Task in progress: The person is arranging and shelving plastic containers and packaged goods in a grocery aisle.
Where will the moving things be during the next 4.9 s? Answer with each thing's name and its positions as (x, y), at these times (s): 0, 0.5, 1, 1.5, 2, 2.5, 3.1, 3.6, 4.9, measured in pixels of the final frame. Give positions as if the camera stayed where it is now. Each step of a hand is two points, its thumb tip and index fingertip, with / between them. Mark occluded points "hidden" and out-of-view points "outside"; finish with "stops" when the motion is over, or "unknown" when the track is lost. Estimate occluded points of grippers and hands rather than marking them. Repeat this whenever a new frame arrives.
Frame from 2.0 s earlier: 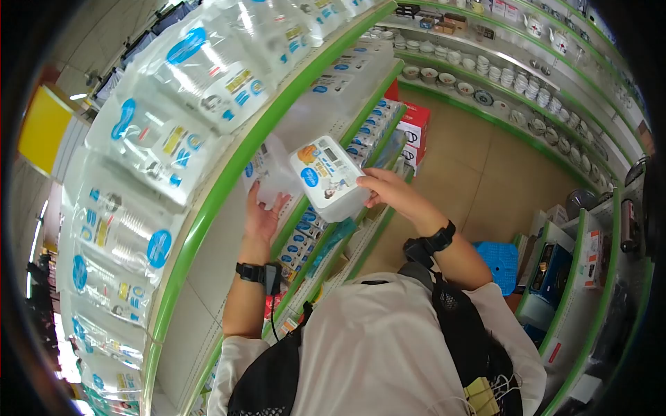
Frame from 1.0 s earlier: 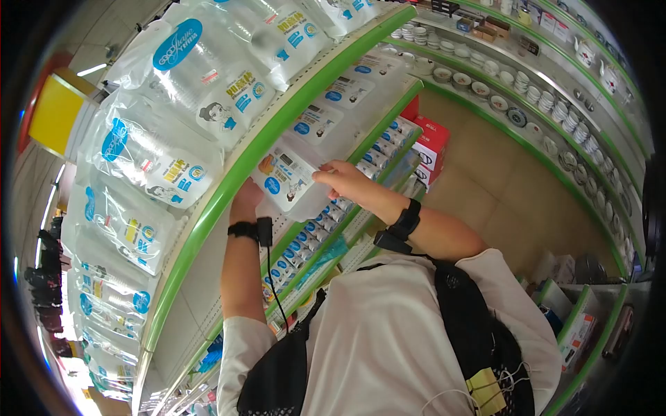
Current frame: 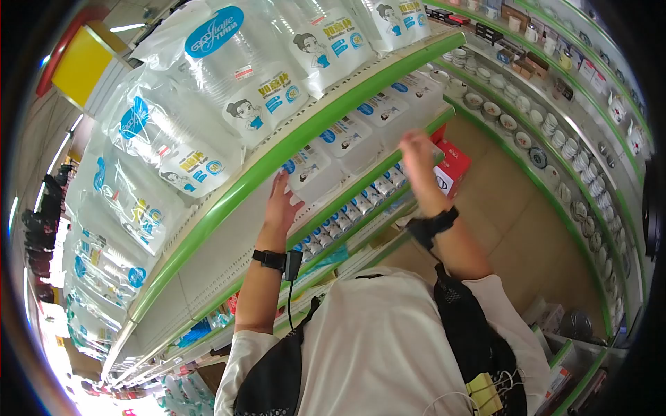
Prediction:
clear plastic food container pack: hidden hidden hidden hidden (140, 346) (140, 346) (140, 346) (140, 347) (185, 379)
left hand: (283, 171)/(286, 167) (276, 177)/(284, 172) (251, 226)/(261, 214) (207, 381)/(210, 374) outside outside (175, 402)/(176, 399) (173, 394)/(174, 390) (173, 399)/(173, 392)
right hand: (400, 141)/(404, 131) (420, 97)/(436, 86) (404, 160)/(409, 142) (231, 333)/(224, 321) (188, 401)/(184, 397) (155, 382)/(156, 380) (130, 370)/(136, 363) (131, 361)/(135, 360) (129, 328)/(133, 329)

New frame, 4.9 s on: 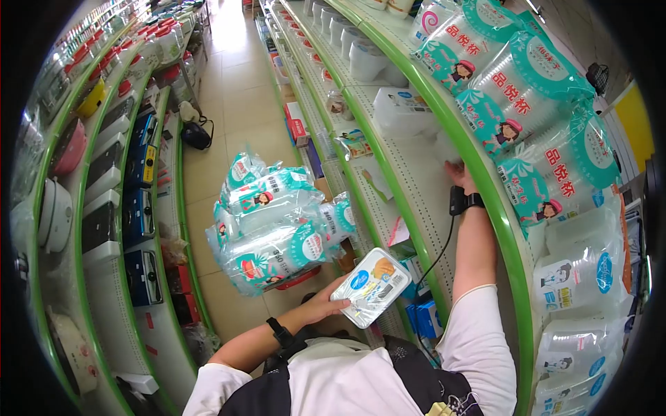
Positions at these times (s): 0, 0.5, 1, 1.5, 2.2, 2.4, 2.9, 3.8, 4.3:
clear plastic food container pack: (370, 287) (369, 278) (417, 331) outside (507, 414) (505, 408) hidden hidden hidden
clear plastic food container pack: (450, 149) (485, 233) outside outside hidden hidden hidden hidden hidden
left hand: (349, 300)/(352, 274) (358, 292)/(363, 273) (416, 369)/(425, 351) outside outside outside outside outside outside
right hand: (466, 153)/(458, 154) (496, 252)/(481, 243) outside/(471, 413) outside outside outside outside outside outside

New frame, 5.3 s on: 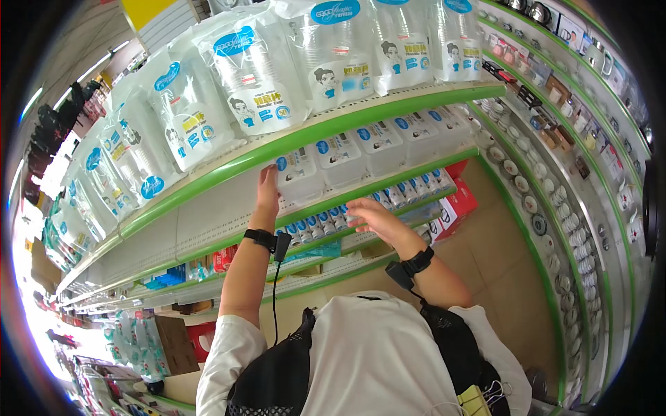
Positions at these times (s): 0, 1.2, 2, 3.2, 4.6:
clear plastic food container pack: (298, 174) (253, 210) stops
clear plastic food container pack: hidden (91, 278) (91, 278) (91, 278) (114, 312)
left hand: (273, 165)/(273, 160) (149, 391)/(151, 385) (124, 388)/(123, 382) (91, 360)/(91, 355) (81, 338)/(87, 333)
right hand: (350, 208)/(347, 206) (161, 349)/(161, 347) (111, 321)/(112, 322) (81, 277)/(91, 273) (81, 314)/(86, 313)

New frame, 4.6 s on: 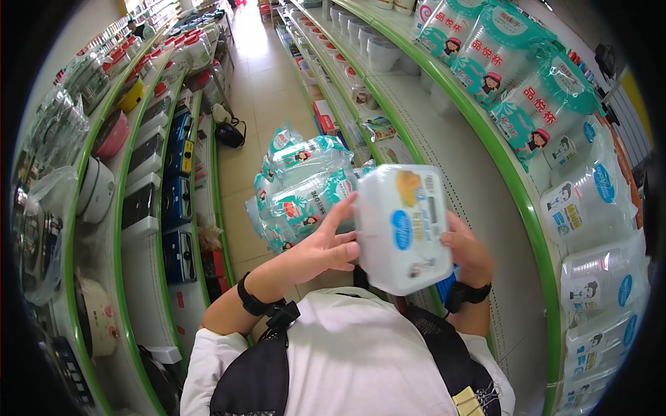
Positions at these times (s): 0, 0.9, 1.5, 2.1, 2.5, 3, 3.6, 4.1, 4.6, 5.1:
clear plastic food container pack: (403, 227) (245, 189) (232, 200) (226, 215) (287, 244) (398, 342) (410, 407) outside (461, 415) (475, 394)
clear plastic food container pack: hidden (446, 105) (456, 129) (469, 167) (462, 252) (468, 391) outside outside outside (531, 415)
left hand: (358, 240)/(355, 198) (203, 197)/(232, 177) (194, 203)/(223, 184) (171, 231)/(203, 210) (227, 283)/(267, 266) outside/(417, 381) outside outside outside outside
right hand: (446, 233)/(423, 204) (454, 109)/(444, 116) (474, 106)/(463, 103) (490, 181)/(478, 178) (485, 278)/(470, 267) (479, 408)/(472, 392) outside outside outside outside/(526, 411)

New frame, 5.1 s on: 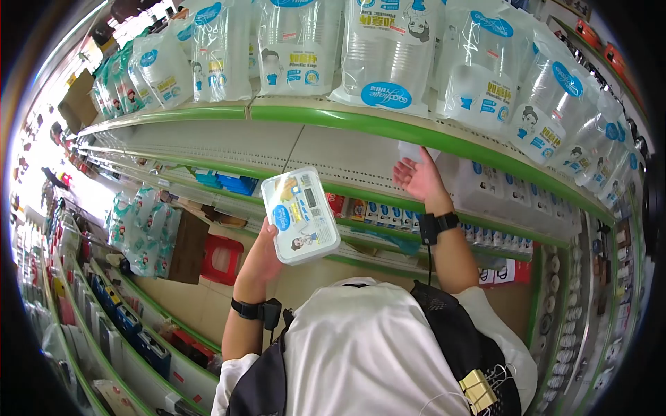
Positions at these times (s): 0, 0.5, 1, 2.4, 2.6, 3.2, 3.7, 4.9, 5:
clear plastic food container pack: (300, 214) (284, 206) (315, 201) (472, 174) (469, 175) (473, 177) (472, 178) (463, 179) (463, 184)
left hand: (273, 221)/(288, 208) (258, 213)/(272, 198) (285, 209)/(297, 196) (452, 143)/(455, 144) (452, 145)/(453, 146) (453, 147)/(457, 149) (451, 148)/(455, 149) (444, 153)/(445, 155) (447, 157)/(448, 159)
right hand: (418, 144)/(402, 160) (443, 132)/(430, 137) (442, 128)/(434, 128) (522, 201)/(525, 189) (521, 203)/(524, 190) (521, 205)/(523, 192) (519, 207)/(522, 192) (513, 214)/(512, 199) (510, 215)/(510, 199)

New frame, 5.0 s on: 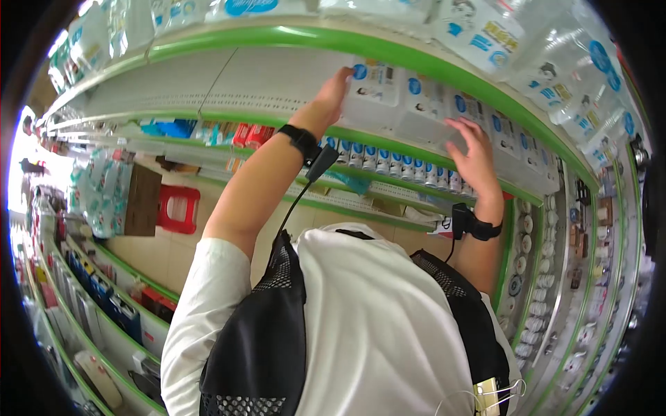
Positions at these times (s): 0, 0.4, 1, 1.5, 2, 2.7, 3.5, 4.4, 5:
clear plastic food container pack: (371, 95) (365, 95) (363, 106) (363, 106) (363, 106) hidden hidden hidden hidden
left hand: (355, 65)/(364, 71) (346, 66)/(351, 68) (282, 89)/(299, 83) (128, 283)/(131, 271) (121, 354)/(119, 345) (85, 333)/(84, 324) (62, 314)/(61, 308) (34, 259)/(35, 252) (32, 218)/(36, 211)
right hand: (449, 141)/(448, 120) (444, 142)/(442, 120) (431, 141)/(431, 130) (207, 189)/(204, 181) (98, 261)/(98, 257) (63, 244)/(63, 243) (50, 268)/(50, 266) (35, 242)/(34, 233) (34, 197)/(37, 197)

